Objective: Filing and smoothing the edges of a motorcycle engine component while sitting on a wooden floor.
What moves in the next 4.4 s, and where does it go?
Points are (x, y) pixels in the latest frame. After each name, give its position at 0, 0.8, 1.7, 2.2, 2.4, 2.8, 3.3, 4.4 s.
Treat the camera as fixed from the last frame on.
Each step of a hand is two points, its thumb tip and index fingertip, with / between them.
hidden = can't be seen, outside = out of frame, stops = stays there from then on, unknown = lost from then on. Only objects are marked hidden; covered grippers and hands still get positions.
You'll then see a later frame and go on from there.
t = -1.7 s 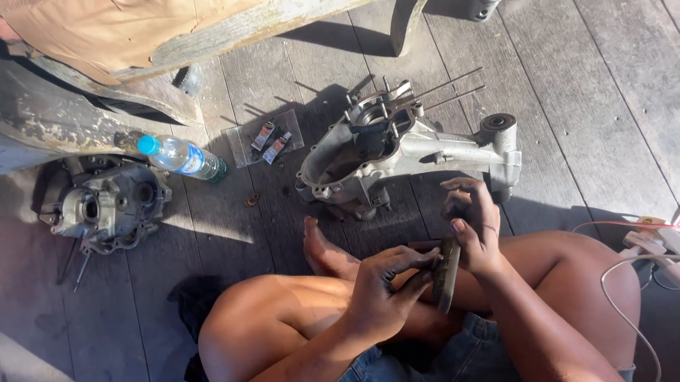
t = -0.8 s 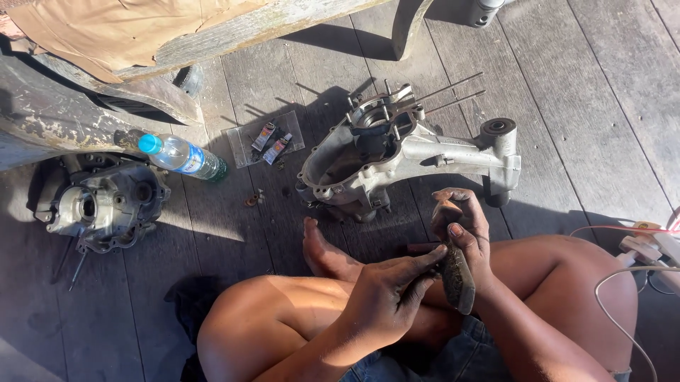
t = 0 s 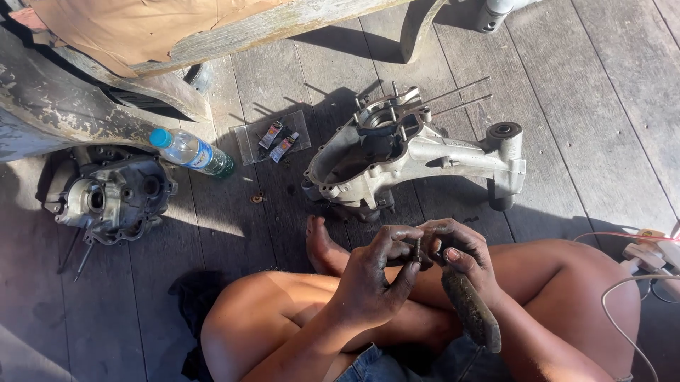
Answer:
dark flat filing stone: (470, 308) (482, 297) (479, 307) (473, 307) (467, 296) (502, 241) (526, 234) (552, 250)
small metal bolt: (416, 250) (428, 256) (446, 277) (446, 287) hidden hidden hidden hidden
left hand: (414, 270)/(419, 234) (427, 269)/(429, 235) (448, 297)/(448, 263) (447, 303)/(448, 268) (449, 305)/(449, 291) (409, 256)/(413, 235) (427, 346)/(412, 338) (437, 342)/(431, 343)
right hand: (448, 253)/(420, 233) (436, 259)/(426, 263) (453, 244)/(441, 201) (448, 247)/(434, 200) (439, 244)/(424, 201) (482, 209)/(463, 181) (508, 200)/(490, 172) (544, 209)/(532, 185)

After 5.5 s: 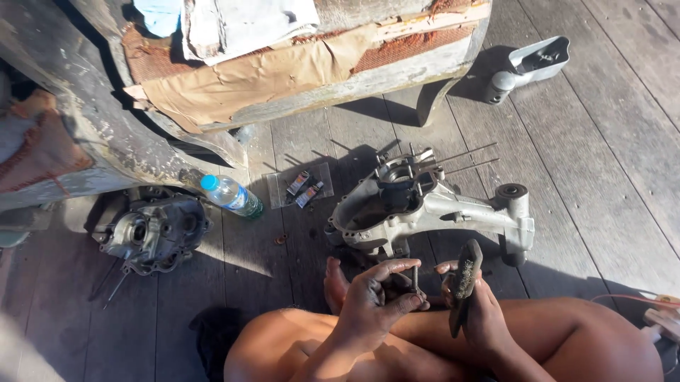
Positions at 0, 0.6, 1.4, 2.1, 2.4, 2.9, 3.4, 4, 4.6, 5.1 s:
dark flat filing stone: (464, 284) (474, 341) (476, 348) (474, 347) (477, 350) (469, 338) (473, 341) (472, 332) (471, 340) (460, 335)
left hand: (418, 303)/(417, 263) (464, 369)/(468, 331) (463, 362)/(468, 335) (464, 359)/(476, 349) (455, 357)/(466, 342) (470, 363)/(487, 358) (468, 357)/(484, 351) (468, 357)/(486, 354) (467, 361)/(478, 356) (468, 368)/(473, 366)
right hand: (474, 275)/(441, 268) (466, 309)/(441, 283) (466, 311)/(446, 271) (467, 315)/(445, 272) (477, 325)/(452, 273) (472, 313)/(446, 261) (478, 317)/(448, 264) (468, 303)/(443, 252) (476, 320)/(450, 259) (467, 316)/(438, 260)

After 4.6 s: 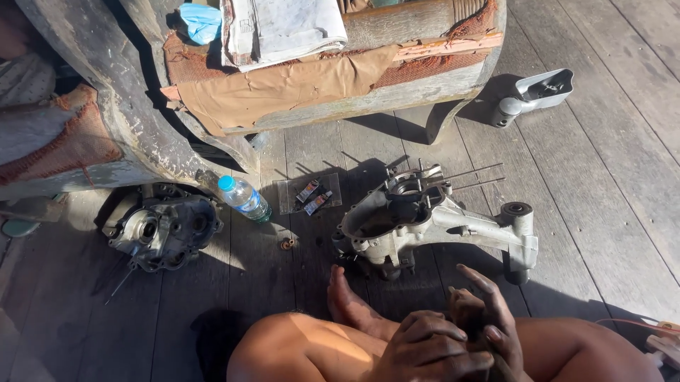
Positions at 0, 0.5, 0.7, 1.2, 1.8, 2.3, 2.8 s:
dark flat filing stone: (479, 346) (468, 342) (466, 335) (472, 346) (475, 349) (473, 342) (475, 340)
left hand: (476, 366)/(487, 361) (477, 373)/(482, 372) (466, 364)/(467, 379) (461, 368)/(466, 377) (461, 372)/(468, 377) (470, 379)/(492, 368) (469, 375)/(485, 358)
right hand: (486, 326)/(459, 266) (476, 322)/(447, 267) (477, 327)/(446, 268) (473, 322)/(447, 266) (477, 318)/(452, 262) (477, 320)/(451, 263) (488, 331)/(462, 273)

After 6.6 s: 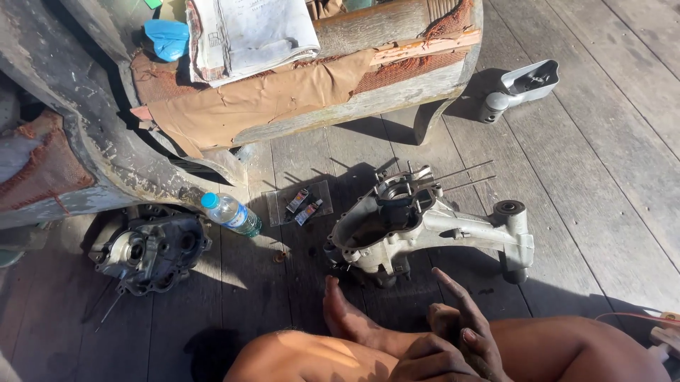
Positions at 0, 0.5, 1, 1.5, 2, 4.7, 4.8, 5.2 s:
dark flat filing stone: (458, 342) (468, 351) (473, 347) (461, 352) (482, 355) (476, 355) stops
left hand: (480, 380)/(493, 375) (466, 377)/(474, 363) (459, 367)/(469, 367) (452, 340)/(455, 332) (462, 374)/(477, 358) (466, 380)/(484, 372) outside/(490, 376) outside/(477, 375)
right hand: (472, 335)/(440, 277) (477, 336)/(445, 272) (474, 337)/(441, 274) (459, 330)/(424, 275) (495, 345)/(461, 277) (484, 342)/(452, 278) (478, 337)/(448, 275) (479, 338)/(450, 274)

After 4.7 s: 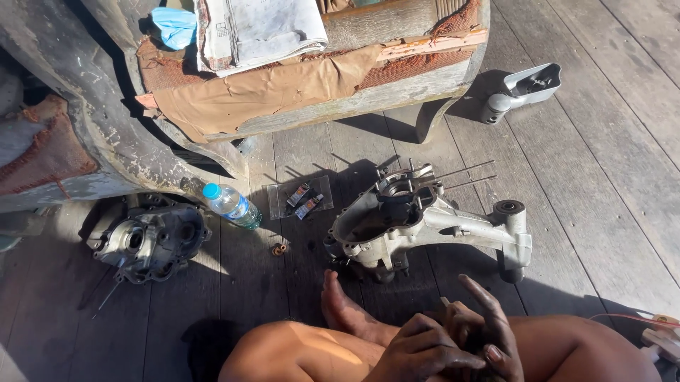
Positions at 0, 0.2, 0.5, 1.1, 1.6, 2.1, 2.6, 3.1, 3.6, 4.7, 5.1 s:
dark flat filing stone: (475, 350) (471, 350) (472, 348) (470, 344) (464, 339) (517, 349) (499, 351) (482, 353) (466, 348) (463, 358) (458, 352)
small metal bolt: hidden hidden hidden hidden hidden (447, 335) (449, 334) (450, 348) hidden hidden hidden
left hand: (464, 374)/(482, 366) outside/(489, 370) (465, 377)/(476, 369) (475, 360)/(438, 333) (460, 377)/(474, 365) (448, 352)/(452, 321) (437, 332)/(451, 320) (443, 345)/(448, 335) (451, 348)/(456, 348) (447, 352)/(454, 348) (442, 348)/(451, 345)
right hand: (483, 337)/(452, 274) (477, 332)/(448, 272) (478, 334)/(450, 270) (476, 336)/(449, 274) (473, 333)/(447, 272) (495, 305)/(453, 310) (453, 336)/(449, 337) (464, 324)/(446, 301) (450, 318)/(434, 286) (449, 325)/(428, 286) (446, 319)/(430, 279)

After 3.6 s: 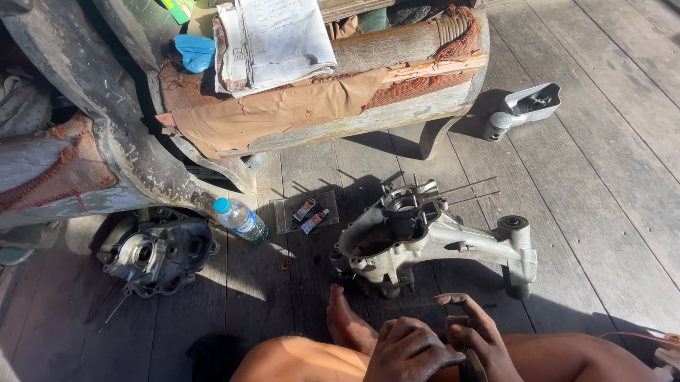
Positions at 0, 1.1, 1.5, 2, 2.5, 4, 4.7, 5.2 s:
dark flat filing stone: (472, 363) (469, 373) (463, 367) (458, 368) (448, 366) (468, 368) stops
left hand: (457, 362)/(461, 362) (452, 367)/(460, 362) (447, 362)/(456, 359) (440, 352)/(444, 353) (435, 348)/(436, 347) (450, 363)/(458, 362) (456, 381)/(470, 378) (459, 375)/(466, 359)
right hand: (455, 332)/(438, 299) (454, 339)/(433, 299) (451, 333)/(435, 293) (447, 329)/(435, 287) (444, 327)/(434, 286) (448, 330)/(431, 285) (455, 336)/(438, 286) (459, 341)/(441, 289)

